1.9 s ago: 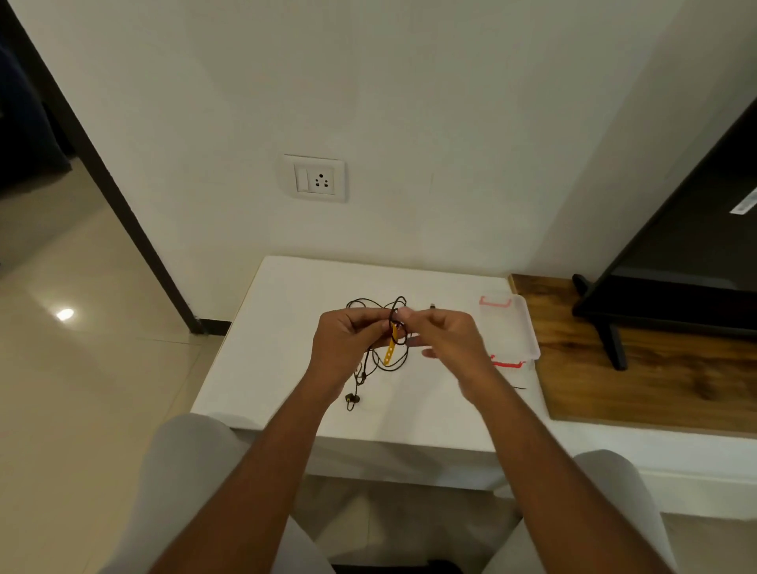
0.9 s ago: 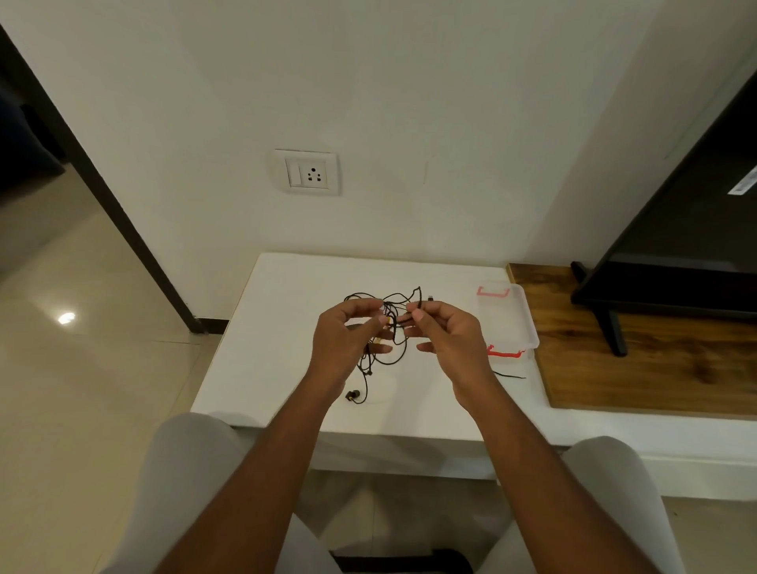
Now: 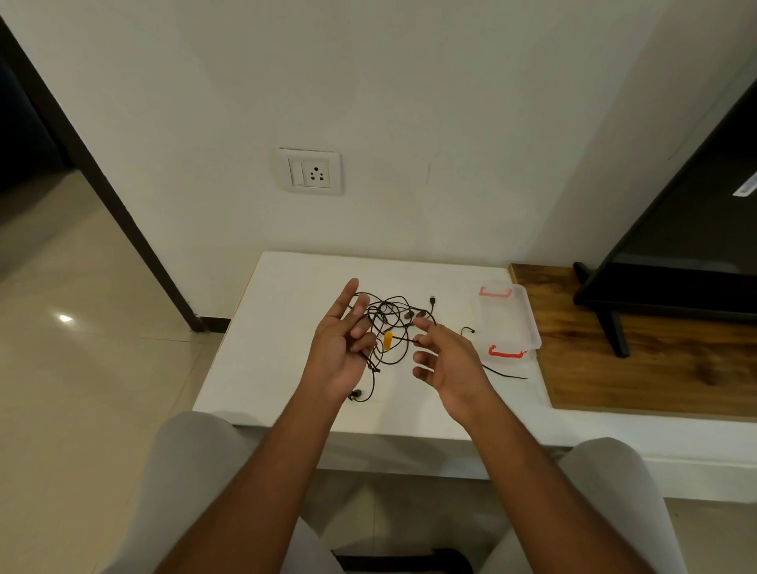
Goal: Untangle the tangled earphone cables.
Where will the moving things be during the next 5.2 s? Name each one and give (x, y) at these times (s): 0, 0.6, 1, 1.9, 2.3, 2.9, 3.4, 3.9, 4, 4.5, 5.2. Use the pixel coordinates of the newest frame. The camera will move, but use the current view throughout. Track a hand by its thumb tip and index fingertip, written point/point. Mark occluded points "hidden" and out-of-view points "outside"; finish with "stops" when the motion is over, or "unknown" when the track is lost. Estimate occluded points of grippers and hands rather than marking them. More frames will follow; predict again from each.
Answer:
black earphones with yellow strap: (383, 336) (386, 344) (382, 344) (391, 345) (396, 356) (445, 305) (379, 346) (394, 359) (403, 358) (413, 364) (388, 340)
left hand: (364, 312)/(362, 284) (373, 332)/(378, 323) (371, 322)/(376, 311) (388, 338)/(392, 327) (410, 380)/(392, 353) (378, 356)/(386, 370) (372, 296)/(401, 294) (355, 298)/(384, 302) (359, 303)/(390, 316) (401, 335)/(407, 340) (340, 306)/(348, 316)
right hand: (420, 331)/(412, 324) (416, 334)/(406, 326) (398, 365)/(399, 352) (431, 343)/(435, 335) (405, 323)/(401, 317) (512, 195)/(514, 190) (455, 286)/(454, 284) (405, 367)/(388, 366) (409, 365)/(393, 364) (423, 355)/(414, 351) (465, 337)/(458, 335)

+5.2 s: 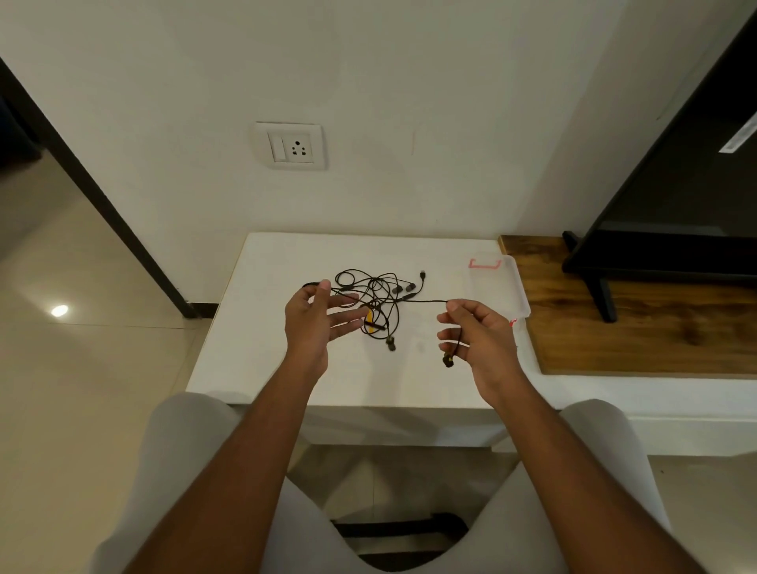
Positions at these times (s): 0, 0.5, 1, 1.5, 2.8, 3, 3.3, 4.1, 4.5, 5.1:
black earphones with yellow strap: (376, 312) (377, 319) (374, 328) (377, 326) (377, 329) (378, 332) (376, 335) (379, 338) (365, 330) (363, 326)
left hand: (327, 281)/(335, 291) (344, 284)/(352, 295) (358, 288)/(361, 300) (375, 291)/(379, 305) (369, 304)/(379, 317) (369, 308)/(384, 317) (368, 308)/(381, 319) (369, 308)/(374, 317) (351, 305)/(354, 316) (352, 304)/(355, 316)
right hand: (452, 306)/(446, 305) (447, 306)/(440, 305) (399, 329)/(397, 327) (421, 319)/(421, 319) (392, 343)/(382, 345) (382, 351)/(380, 343) (375, 353)/(369, 347) (401, 353)/(400, 368) (421, 347)/(413, 351) (453, 292)/(435, 302)

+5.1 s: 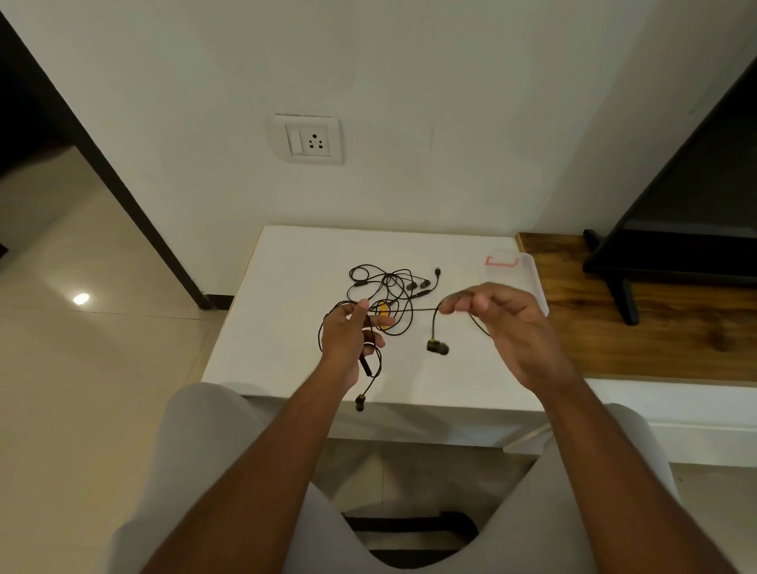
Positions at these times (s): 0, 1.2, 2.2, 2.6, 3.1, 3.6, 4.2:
left hand: (367, 300)/(370, 312) (394, 326)/(392, 319) (406, 335)/(409, 335) (401, 337)/(403, 323) (391, 350)/(406, 331) (397, 335)/(412, 327) (406, 353)/(410, 369)
right hand: (473, 290)/(454, 300) (423, 347)/(413, 346) (419, 333)/(415, 337) (421, 343)/(419, 338) (428, 341)/(423, 333) (435, 337)/(434, 333) (446, 326)/(443, 326)

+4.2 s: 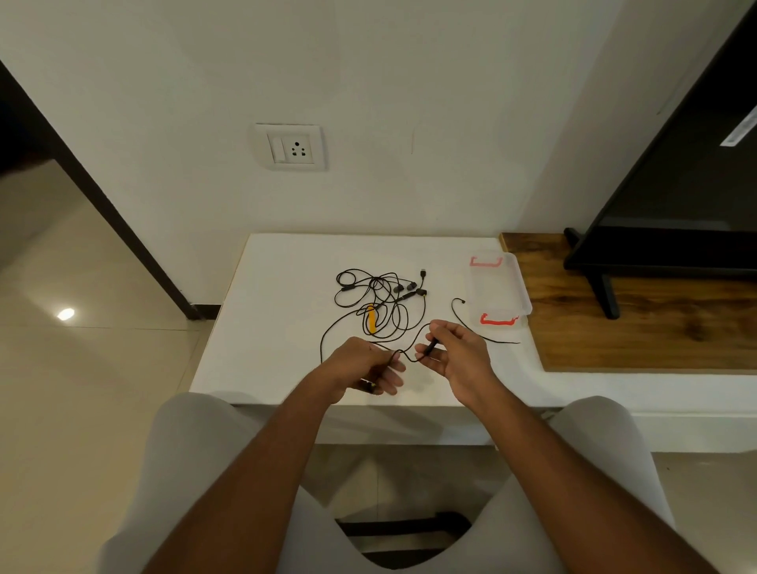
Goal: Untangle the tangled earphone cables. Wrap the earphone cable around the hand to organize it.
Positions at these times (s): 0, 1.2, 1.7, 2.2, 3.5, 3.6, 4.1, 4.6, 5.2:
black earphones with yellow strap: (375, 325) (377, 326) (373, 324) (372, 324) (399, 265) (394, 302) (380, 312) (357, 319) (340, 314)
left hand: (394, 354)/(398, 371) (358, 322)/(359, 325) (335, 325)/(336, 325) (329, 333)/(328, 329) (391, 257)/(426, 288) (386, 264)/(415, 283) (389, 280)/(413, 265) (367, 257)/(398, 251) (347, 272)/(332, 223)
right hand: (432, 327)/(429, 327) (450, 345)/(448, 342) (413, 324)/(404, 316) (447, 323)/(449, 323) (405, 257)/(390, 259) (390, 287)/(375, 289) (397, 284)/(376, 277) (387, 289)/(367, 298) (363, 385)/(349, 355)

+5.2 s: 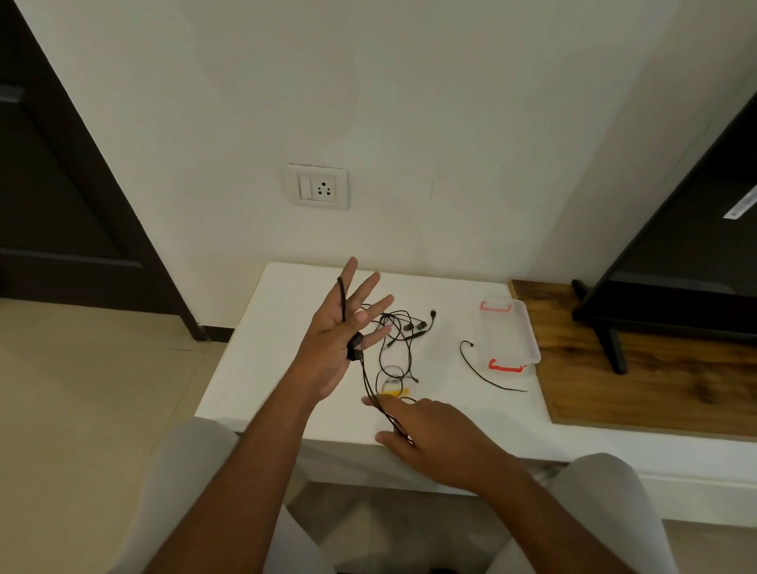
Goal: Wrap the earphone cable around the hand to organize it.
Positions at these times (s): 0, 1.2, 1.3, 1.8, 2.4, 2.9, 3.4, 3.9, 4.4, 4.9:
black earphones with yellow strap: (357, 350) (365, 339) (357, 336) (346, 335) (386, 328) (356, 332) (354, 311) (374, 325) (377, 329) (357, 321)
left hand: (368, 311)/(357, 262) (386, 311)/(410, 283) (378, 304)/(397, 260) (360, 311)/(356, 256) (388, 296)/(406, 333) (367, 294)/(401, 292) (341, 285)/(362, 294) (369, 296)/(377, 287) (391, 324)/(390, 313) (367, 311)/(363, 302)
right hand: (375, 424)/(362, 393) (391, 336)/(378, 336) (384, 369)/(372, 370) (376, 391)/(367, 384) (393, 298)/(392, 282) (379, 366)/(370, 346) (397, 355)/(387, 340) (404, 342)/(394, 325) (399, 339)/(393, 331) (410, 400)/(410, 389)

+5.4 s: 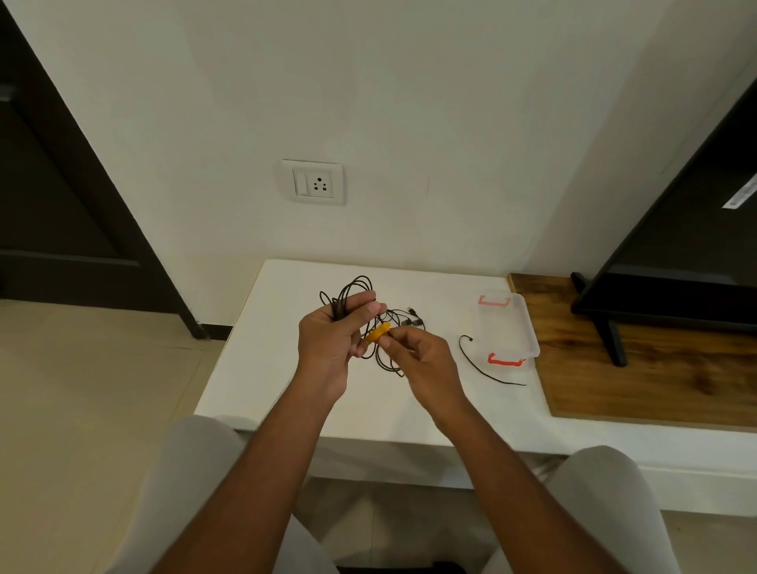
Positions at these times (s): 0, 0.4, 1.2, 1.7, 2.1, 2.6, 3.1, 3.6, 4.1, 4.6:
black earphones with yellow strap: (358, 317) (355, 326) (330, 313) (375, 324) (340, 315) (336, 310) (385, 341) (353, 326) (386, 355) (394, 365)
left hand: (376, 312)/(374, 302) (345, 285)/(365, 288) (343, 306)/(339, 261) (388, 305)/(416, 301) (357, 289)/(370, 253) (360, 305)/(347, 255) (393, 301)/(434, 320) (357, 300)/(376, 274) (399, 321)/(412, 358) (394, 321)/(372, 357)
right hand: (383, 338)/(375, 338) (415, 329)/(408, 326) (381, 382)/(371, 378) (403, 264)/(411, 267) (395, 335)/(389, 349) (383, 380)/(377, 374) (410, 271)/(410, 272) (384, 403)/(367, 390) (406, 333)/(401, 338) (404, 349)/(392, 349)

